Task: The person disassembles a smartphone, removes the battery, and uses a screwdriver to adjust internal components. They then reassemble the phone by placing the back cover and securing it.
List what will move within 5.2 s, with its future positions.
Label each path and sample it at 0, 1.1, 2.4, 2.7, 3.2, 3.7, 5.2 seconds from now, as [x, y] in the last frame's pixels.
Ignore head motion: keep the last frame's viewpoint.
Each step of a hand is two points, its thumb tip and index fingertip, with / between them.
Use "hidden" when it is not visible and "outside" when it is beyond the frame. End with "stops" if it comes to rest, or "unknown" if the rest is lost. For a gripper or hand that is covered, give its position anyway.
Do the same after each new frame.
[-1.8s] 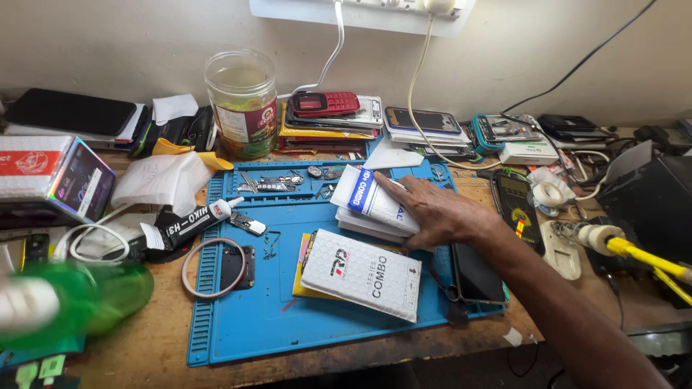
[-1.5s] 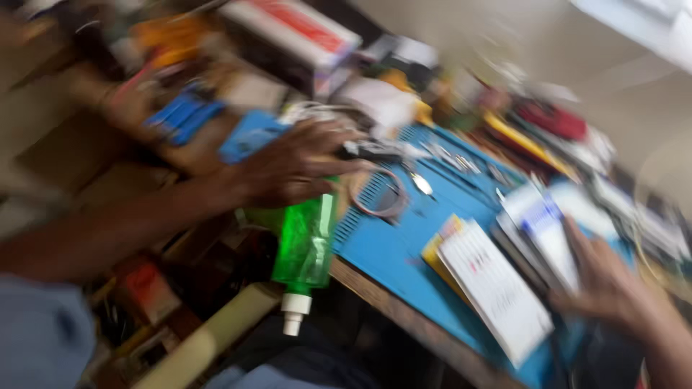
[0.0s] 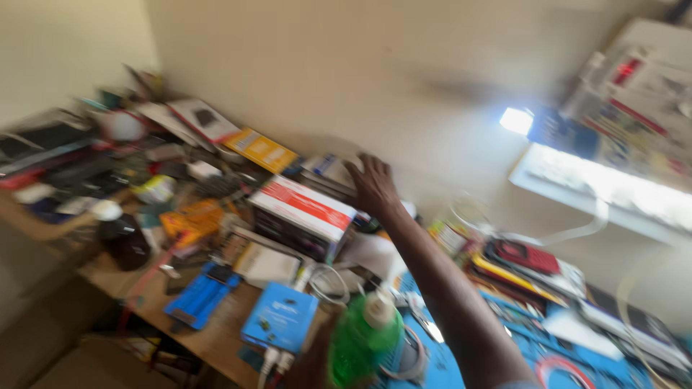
green spray bottle: [365, 341] [385, 355] stops
stack of blue and white packets: [333, 175] [351, 179] stops
white TRD Combo box: hidden outside outside [458, 351] [487, 320] stops
left hand: [357, 318]/[319, 261] outside/[529, 363] outside [448, 320]/[444, 306] [476, 315]/[466, 277] [564, 386]/[577, 368] outside
right hand: [339, 196]/[342, 158] outside outside outside outside outside outside

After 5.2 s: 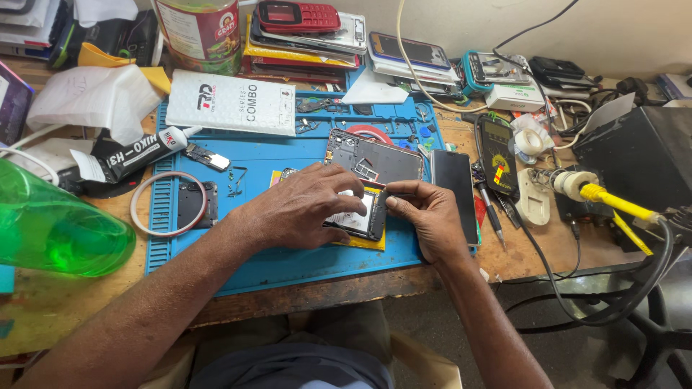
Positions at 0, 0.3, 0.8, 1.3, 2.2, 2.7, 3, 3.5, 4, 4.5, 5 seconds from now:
opened smartphone body with battery: [341, 209] [328, 205] [340, 214] [339, 215] [331, 213] [329, 212] [327, 211] [329, 209] [327, 212] [327, 219] [335, 218]
small black speaker cover: [377, 214] [383, 196] [397, 214] [421, 213] [380, 206] [383, 215] [375, 213] [375, 211] [374, 216] stops
left hand: [343, 244]/[360, 216] [364, 218]/[367, 198] [347, 238]/[368, 191] [346, 246]/[355, 207] [345, 246]/[361, 205] [346, 247]/[363, 209] [346, 243]/[359, 209] [348, 243]/[358, 212] [349, 269]/[373, 237] [350, 273]/[372, 235] [348, 243]/[356, 184]
right hand: [389, 202]/[387, 190] [401, 196]/[402, 175] [411, 218]/[419, 178] [421, 233]/[427, 196] [387, 226]/[394, 176] [385, 215]/[388, 189] [380, 212]/[382, 189] [379, 210]/[381, 187] [374, 213]/[375, 192] [376, 213]/[378, 194] [384, 225]/[391, 201]

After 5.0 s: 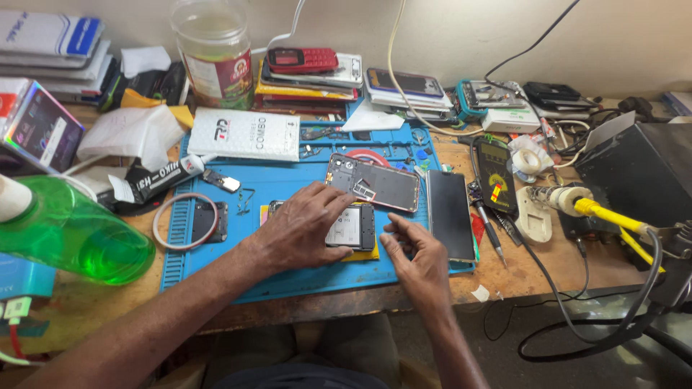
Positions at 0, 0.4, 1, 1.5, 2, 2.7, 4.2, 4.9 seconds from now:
phone back cover: [373, 184] [373, 184] [373, 184] [373, 184] [373, 184] [373, 184] [367, 185] [358, 183]
opened smartphone body with battery: [327, 224] [336, 215] [322, 240] [316, 246] [318, 250] [352, 226] [324, 239] [330, 237]
small black speaker cover: [368, 227] [377, 208] [368, 215] [362, 217] [365, 219] [406, 220] [369, 231] [369, 231]
left hand: [348, 254]/[353, 199] [361, 227]/[363, 179] [366, 188]/[362, 202] [359, 192]/[356, 204] [357, 193]/[355, 203] [352, 171]/[353, 166] [281, 271]/[274, 218] [330, 208]/[333, 154]
right hand: [382, 237]/[389, 215] [376, 225]/[369, 216] [377, 225]/[368, 218] [381, 225]/[368, 228] [383, 228]/[371, 231] [404, 227]/[393, 231] [388, 196]/[390, 192] [358, 178]/[361, 172]

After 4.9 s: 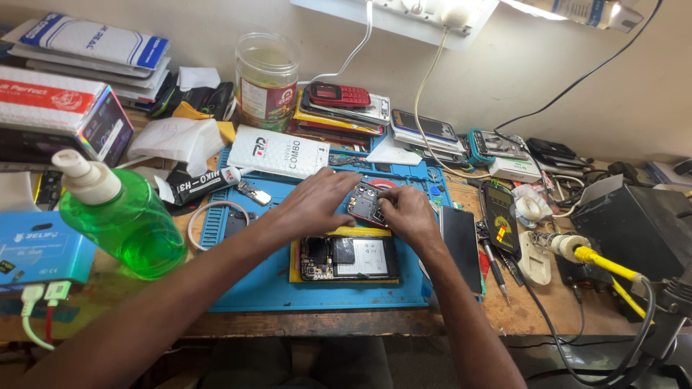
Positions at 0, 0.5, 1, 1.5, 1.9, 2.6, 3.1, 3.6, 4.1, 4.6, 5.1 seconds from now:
black and red camera cover plate: [365, 202] [368, 200] [367, 195] [366, 198] [385, 192] [389, 192] [359, 221] [413, 249] stops
SIM card tray: [385, 215] [385, 215] [385, 215] [385, 215] [385, 215] [385, 215] [385, 215] [385, 215] [376, 212] [400, 205] [395, 206]
left hand: [351, 227]/[359, 176] [359, 224]/[362, 174] [360, 221]/[360, 172] [359, 223]/[358, 171] [356, 224]/[357, 173] [374, 188]/[377, 179] [356, 209]/[363, 191] [267, 276]/[269, 243] [268, 291]/[266, 258] [272, 291]/[270, 259] [389, 218]/[383, 217]
right hand: [379, 201]/[381, 196] [379, 193]/[378, 195] [379, 185]/[380, 178] [378, 186]/[382, 175] [399, 188]/[399, 175] [404, 209]/[406, 204] [365, 250]/[367, 224] [413, 261]/[417, 241] [385, 218]/[391, 216] [408, 212]/[405, 203] [405, 210]/[402, 201]

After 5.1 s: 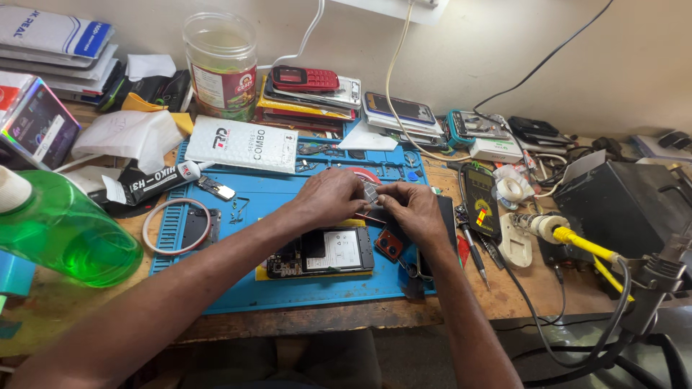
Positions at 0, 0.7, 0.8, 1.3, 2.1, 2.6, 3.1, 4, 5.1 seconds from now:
opened smartphone body with battery: [321, 252] [321, 252] [321, 252] [321, 252] [317, 244] stops
left hand: [365, 208]/[359, 206] [356, 207]/[359, 197] [322, 216]/[325, 203] [312, 269]/[314, 289] [286, 262]/[287, 241] [279, 281]/[289, 251] [282, 288]/[292, 254] [283, 285]/[295, 253] [286, 284]/[295, 252]
right hand: [381, 199]/[378, 189] [373, 210]/[376, 201] [366, 227]/[368, 216] [338, 272]/[334, 265] [338, 252]/[336, 248] [323, 253]/[328, 253] [324, 253]/[329, 254] [323, 252]/[328, 253] [318, 250]/[326, 252]

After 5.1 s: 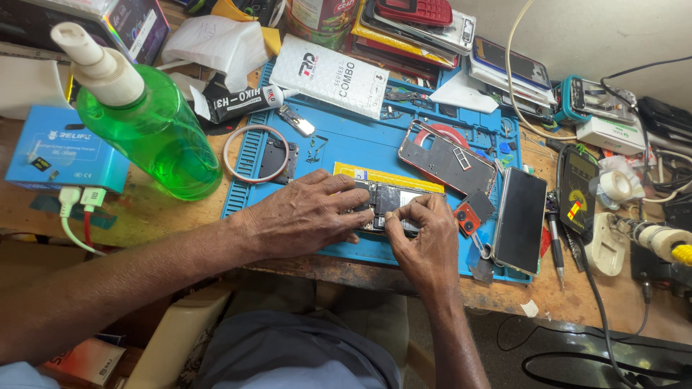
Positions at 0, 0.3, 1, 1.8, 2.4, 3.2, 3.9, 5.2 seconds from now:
opened smartphone body with battery: [387, 207] [387, 209] [386, 208] [400, 220] [406, 211] [387, 208] [387, 208] [379, 157]
black and red camera cover plate: [472, 213] [472, 213] [472, 213] [473, 224] [479, 213] [363, 196] [363, 202] [374, 155]
left hand: [353, 245]/[368, 215] [349, 248]/[369, 211] [349, 247]/[371, 216] [349, 229]/[367, 190] [364, 243]/[380, 203] [339, 219]/[349, 164] [341, 219]/[353, 173] [362, 162]/[372, 155]
right hand: [389, 218]/[396, 222] [389, 217]/[395, 221] [387, 217]/[394, 222] [468, 249]/[497, 217] [485, 221]/[499, 207] [377, 180]/[371, 170] [373, 187]/[370, 170] [358, 189]/[401, 137]

